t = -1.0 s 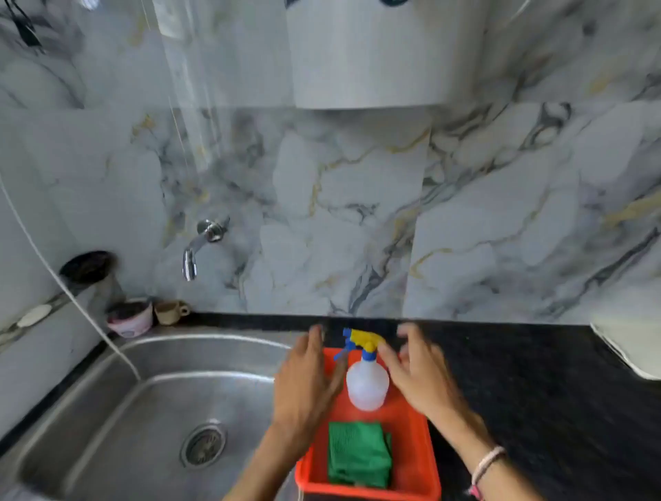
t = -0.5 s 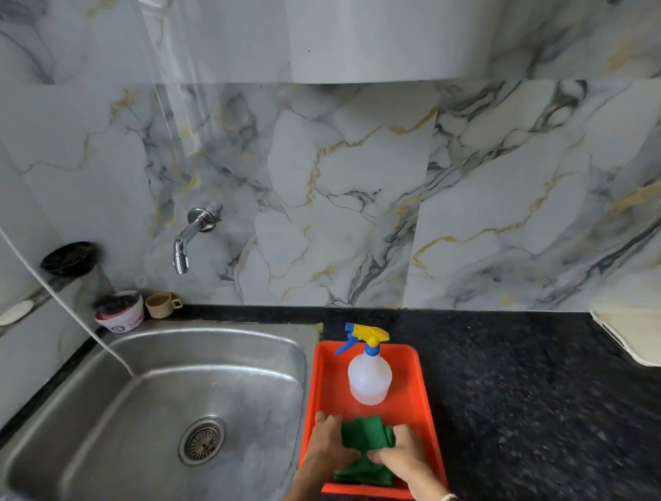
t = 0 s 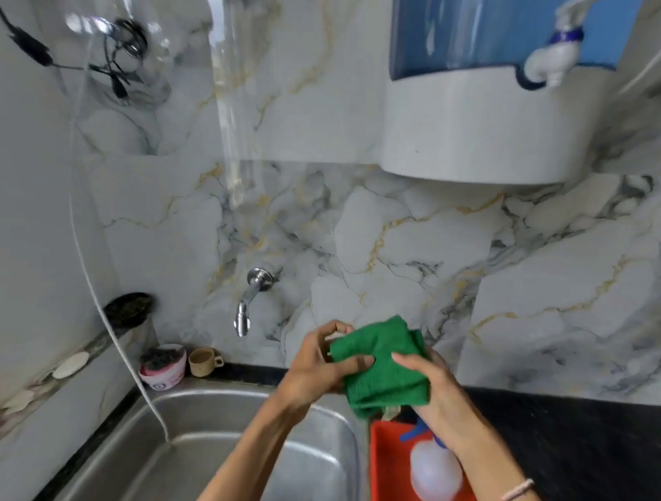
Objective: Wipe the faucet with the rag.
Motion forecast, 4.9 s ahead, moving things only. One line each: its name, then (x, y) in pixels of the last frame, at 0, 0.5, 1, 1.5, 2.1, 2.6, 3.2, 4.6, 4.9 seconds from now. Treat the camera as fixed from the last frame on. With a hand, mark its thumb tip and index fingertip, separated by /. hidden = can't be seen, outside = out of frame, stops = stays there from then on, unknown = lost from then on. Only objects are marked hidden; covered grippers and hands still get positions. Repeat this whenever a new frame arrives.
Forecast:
green cloth rag: (380, 366) (270, 282) (236, 269) (245, 310) (250, 270) (231, 280) (247, 351) (222, 259) (231, 278)
left hand: (370, 362)/(355, 344) (243, 257)/(237, 250) (234, 233)/(226, 209) stops
right hand: (386, 359)/(377, 340) (295, 286)/(302, 276) (268, 295)/(244, 277) (256, 321)/(259, 319) (271, 282)/(276, 274) (229, 291)/(243, 277) (239, 362)/(265, 339) (236, 255)/(254, 253) (222, 299)/(238, 280)

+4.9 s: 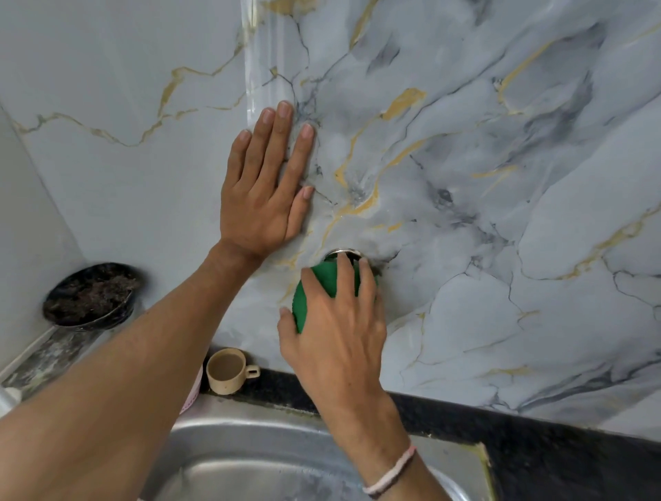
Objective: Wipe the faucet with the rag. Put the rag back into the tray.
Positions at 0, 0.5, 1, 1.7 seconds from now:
green cloth rag: (328, 294) (323, 400) outside outside
left hand: (301, 180)/(300, 121) (303, 179)/(298, 120) outside outside
right hand: (285, 313)/(310, 272) (309, 455)/(298, 366) outside outside

